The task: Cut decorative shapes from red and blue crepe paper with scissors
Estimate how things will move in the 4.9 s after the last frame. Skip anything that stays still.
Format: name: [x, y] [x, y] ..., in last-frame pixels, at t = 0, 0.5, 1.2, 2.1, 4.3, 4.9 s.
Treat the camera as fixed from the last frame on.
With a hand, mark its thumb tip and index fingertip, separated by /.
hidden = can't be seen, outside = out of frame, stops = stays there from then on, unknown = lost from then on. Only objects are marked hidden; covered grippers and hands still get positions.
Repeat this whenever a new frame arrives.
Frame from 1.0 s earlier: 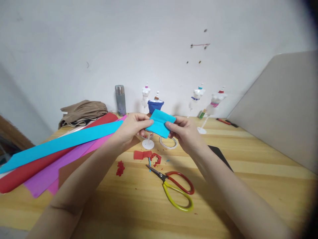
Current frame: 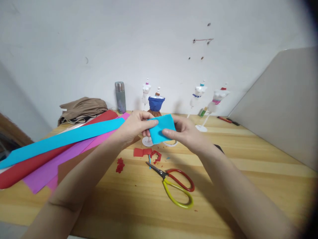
small folded light blue crepe paper: [162, 128] [165, 125] [155, 127] [162, 121] [163, 124] [164, 124]
left hand: [161, 123]/[153, 129] [164, 127]/[155, 133] [157, 120]/[158, 117] [156, 103]/[152, 123] unknown
right hand: [158, 130]/[160, 127] [162, 123]/[167, 126] [161, 131]/[160, 130] [163, 124]/[164, 127] [164, 117]/[171, 125] [161, 122]/[167, 117]

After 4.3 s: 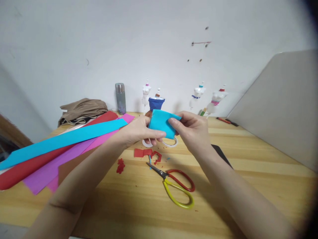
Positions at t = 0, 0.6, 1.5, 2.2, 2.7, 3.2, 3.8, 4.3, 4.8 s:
small folded light blue crepe paper: [163, 124] [165, 124] [175, 111] [163, 121] [162, 120] [153, 122] [147, 158] [150, 167] [151, 171]
scissors with red and yellow handles: [170, 181] [170, 181] [170, 181] [170, 181] [170, 181] [170, 181] [174, 165] [166, 176] [167, 180]
right hand: [165, 117]/[171, 126] [162, 122]/[167, 117] [169, 117]/[179, 122] [160, 126]/[164, 128] [158, 126]/[163, 129] [174, 175]/[173, 172] [178, 173]/[169, 162] [165, 188]/[160, 169] [166, 193]/[158, 171]

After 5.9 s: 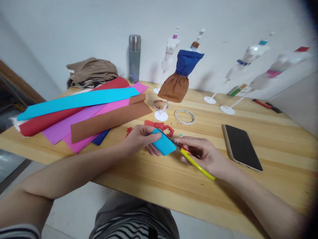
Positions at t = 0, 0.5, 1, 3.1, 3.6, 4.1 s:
small folded light blue crepe paper: [163, 142] [161, 128] [158, 129] [161, 135] [157, 127] [167, 134]
scissors with red and yellow handles: [185, 153] [179, 153] [179, 146] hidden [172, 162] [172, 163]
left hand: [170, 136]/[164, 146] [162, 122]/[161, 131] [163, 128]/[160, 132] [165, 133]/[160, 139] [161, 124]/[157, 129] [168, 135]/[167, 137]
right hand: [175, 156]/[169, 147] [178, 151]/[167, 141] [180, 148]/[172, 136] unknown

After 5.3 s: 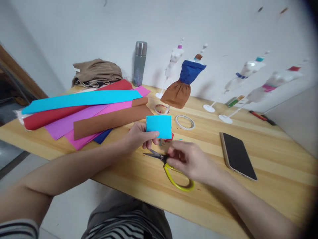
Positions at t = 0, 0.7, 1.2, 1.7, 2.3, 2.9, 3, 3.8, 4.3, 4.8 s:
small folded light blue crepe paper: [159, 127] [152, 119] [155, 125] [165, 143] [166, 136] [151, 114] [150, 112] [154, 113] [152, 113] [162, 126]
scissors with red and yellow handles: [170, 165] [169, 164] [192, 135] [183, 147] [182, 152] [181, 157] [180, 156] [175, 156] [179, 147] [181, 142]
left hand: [160, 135]/[157, 142] [153, 127]/[147, 134] [154, 133]/[148, 137] [159, 150]/[153, 152] [169, 148]/[164, 152] [160, 125]/[154, 131] [159, 123]/[154, 130] [163, 125]/[157, 132] [163, 125]/[156, 131] [167, 138]/[158, 146]
right hand: [168, 158]/[173, 160] [179, 165]/[163, 157] [186, 145]/[187, 122] [165, 149]/[178, 141] unknown

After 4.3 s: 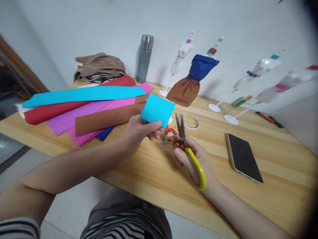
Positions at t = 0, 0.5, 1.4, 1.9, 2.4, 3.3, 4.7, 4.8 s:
small folded light blue crepe paper: [158, 111] [168, 125] [159, 111] [155, 104] [160, 110] [159, 111] stops
scissors with red and yellow handles: [185, 147] [187, 142] [189, 153] [182, 153] [179, 152] [177, 150] stops
left hand: [170, 124]/[162, 129] [173, 137]/[163, 146] [167, 119]/[159, 130] [164, 111]/[157, 122] [171, 121]/[161, 130] stops
right hand: [169, 146]/[170, 141] [166, 137]/[175, 137] [186, 149]/[171, 146] [174, 151]/[163, 144] [168, 151]/[159, 145] [165, 148]/[157, 145] [166, 146]/[158, 150] [165, 146]/[158, 149]

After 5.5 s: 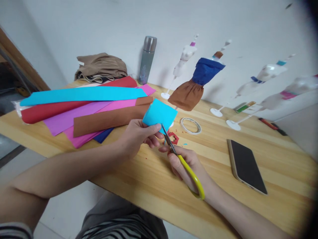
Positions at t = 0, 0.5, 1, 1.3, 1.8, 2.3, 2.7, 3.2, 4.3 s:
small folded light blue crepe paper: [160, 117] [160, 117] [159, 117] [160, 118] [159, 117] [158, 118] [161, 114] [180, 100] [184, 98]
scissors with red and yellow handles: [178, 156] [178, 156] [178, 156] [179, 156] [177, 156] [176, 157] [179, 156] [189, 149] [191, 144]
left hand: [171, 127]/[161, 136] [172, 128]/[161, 136] [166, 124]/[156, 131] [167, 126]/[157, 132] [167, 132]/[158, 137] [168, 127]/[157, 132] [169, 126]/[160, 133] [187, 112]/[176, 117] [180, 113]/[175, 117]
right hand: [164, 153]/[158, 155] [163, 153]/[159, 155] [165, 153]/[159, 155] [164, 154]/[160, 155] [162, 155]/[160, 157] [162, 156]/[160, 156] [164, 153]/[162, 154] [174, 147]/[166, 144] [182, 140]/[166, 137]

